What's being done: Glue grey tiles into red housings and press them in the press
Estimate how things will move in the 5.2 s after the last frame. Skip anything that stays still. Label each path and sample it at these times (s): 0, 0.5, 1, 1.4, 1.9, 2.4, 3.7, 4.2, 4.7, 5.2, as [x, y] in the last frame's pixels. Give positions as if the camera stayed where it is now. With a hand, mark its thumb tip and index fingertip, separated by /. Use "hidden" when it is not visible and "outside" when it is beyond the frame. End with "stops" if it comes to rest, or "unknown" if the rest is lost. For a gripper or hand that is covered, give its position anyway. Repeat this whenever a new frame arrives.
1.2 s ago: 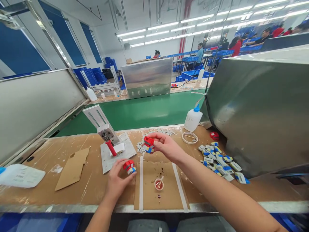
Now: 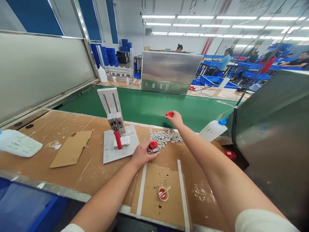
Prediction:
red housing with grey tiles: [169, 115] [184, 139] [184, 139] [184, 139] [184, 139] [184, 139] [184, 139] [184, 139] [184, 139] hidden
red housing with grey tiles: [153, 148] [153, 147] [150, 149] [117, 161] [113, 144] [118, 140] [119, 138] [118, 139] stops
red press lever: [118, 140] [118, 140] [118, 140] [118, 140] [110, 129] [110, 128] [115, 149] [117, 146] [120, 141] [122, 139]
left hand: [158, 153]/[156, 144] [156, 153]/[156, 143] [149, 154]/[152, 144] [126, 163]/[124, 153] [117, 143]/[118, 137] [124, 144]/[123, 139] [124, 142]/[124, 135] [123, 143]/[125, 136] [125, 148]/[125, 135] [125, 149]/[123, 132]
right hand: [166, 116]/[168, 114] [163, 115]/[165, 115] [149, 155]/[152, 154] [123, 143]/[125, 142] [106, 121]/[102, 131] [105, 119]/[103, 134] [108, 155]/[113, 150] [112, 154]/[117, 150] [117, 149]/[123, 145] [118, 148]/[126, 145]

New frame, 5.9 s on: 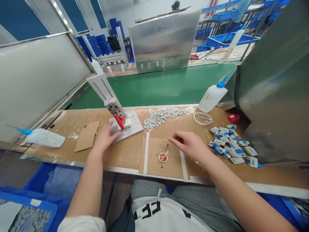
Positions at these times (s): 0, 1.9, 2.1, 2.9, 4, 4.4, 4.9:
red housing: hidden hidden hidden hidden [172, 128] [159, 121] [163, 121]

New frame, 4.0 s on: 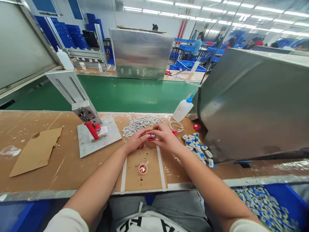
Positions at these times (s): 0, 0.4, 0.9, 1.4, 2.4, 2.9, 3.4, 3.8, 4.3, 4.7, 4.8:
red housing: [152, 137] [140, 130] [143, 130] [146, 135] [147, 139] [143, 132] [143, 133] [144, 134] [145, 135] stops
thin wooden glue stick: [144, 166] [146, 165] [143, 165] [145, 165] [152, 137] [147, 163] [147, 166] [146, 167] [152, 136] [153, 137] [152, 145]
left hand: [149, 135]/[152, 132] [146, 130]/[143, 128] [147, 134]/[147, 128] [152, 142]/[148, 133] [152, 145]/[147, 137] [150, 138]/[145, 129] [150, 139]/[144, 130] [150, 140]/[145, 131] [151, 142]/[147, 134] stops
right hand: [151, 139]/[147, 133] [148, 165]/[157, 163] [140, 166]/[148, 164] [143, 165]/[154, 167] [154, 132]/[164, 140] [147, 158]/[159, 160] [145, 161]/[156, 162] [147, 167]/[154, 167] [156, 135]/[162, 140] [157, 135]/[163, 140] [154, 143]/[162, 147]

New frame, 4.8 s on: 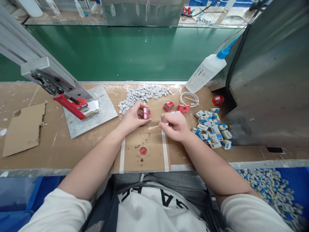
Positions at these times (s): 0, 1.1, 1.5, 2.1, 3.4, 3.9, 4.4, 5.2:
red housing: [146, 113] [144, 111] [147, 114] [140, 104] hidden hidden [142, 107] [147, 113]
thin wooden glue stick: [154, 127] [145, 149] stops
small grey tile: hidden [157, 104] [154, 113] [158, 116] hidden hidden hidden [180, 111]
left hand: [152, 121]/[147, 110] [153, 117]/[145, 108] [154, 121]/[151, 113] [149, 110]/[142, 103] unknown
right hand: [157, 124]/[167, 129] [157, 104]/[159, 106] [157, 110]/[158, 112] [158, 113]/[160, 114] [148, 106]/[148, 104] [145, 106]/[148, 99] [163, 100]/[162, 102] [177, 105]/[173, 111]

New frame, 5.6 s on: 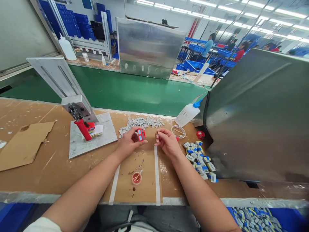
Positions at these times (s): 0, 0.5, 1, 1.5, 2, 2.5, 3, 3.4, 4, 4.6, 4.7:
red housing: [141, 135] [144, 138] [144, 140] [144, 140] [144, 138] [144, 138] [144, 138] [144, 139] stops
small grey tile: [157, 133] [151, 137] [149, 139] [149, 139] [147, 138] hidden hidden hidden hidden hidden hidden
left hand: [148, 141]/[144, 131] [148, 145]/[146, 133] [149, 147]/[148, 136] [150, 146]/[147, 135] [145, 142]/[149, 132] [145, 142]/[149, 136] [145, 140]/[147, 136] [145, 142]/[147, 137] [144, 145]/[147, 140] [143, 144]/[146, 137] [143, 144]/[145, 137]
right hand: [158, 133]/[156, 132] [152, 138]/[150, 138] [150, 139]/[149, 139] [149, 139]/[149, 140] [149, 139]/[151, 141] [147, 142]/[148, 148] [145, 143]/[147, 146] [147, 143]/[147, 148] [145, 145]/[148, 152] [145, 146]/[146, 148] [144, 146]/[146, 148]

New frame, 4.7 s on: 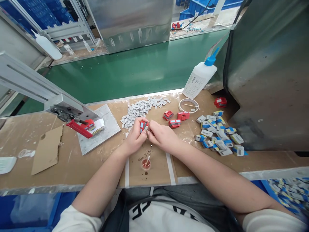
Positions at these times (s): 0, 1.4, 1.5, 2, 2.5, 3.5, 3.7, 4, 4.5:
thin wooden glue stick: [147, 161] [152, 147] [155, 132] [153, 125] [153, 126] [148, 157] [154, 131] [153, 126] [154, 127]
left hand: [145, 130]/[146, 122] [151, 133]/[149, 120] [152, 134]/[149, 121] [153, 136]/[150, 123] stops
right hand: [146, 131]/[149, 133] [152, 139]/[166, 142] [158, 125]/[171, 132] [156, 120]/[166, 126] [155, 120]/[165, 126] [148, 150]/[160, 151] [156, 125]/[169, 132] [157, 120]/[168, 127] [156, 121]/[166, 127]

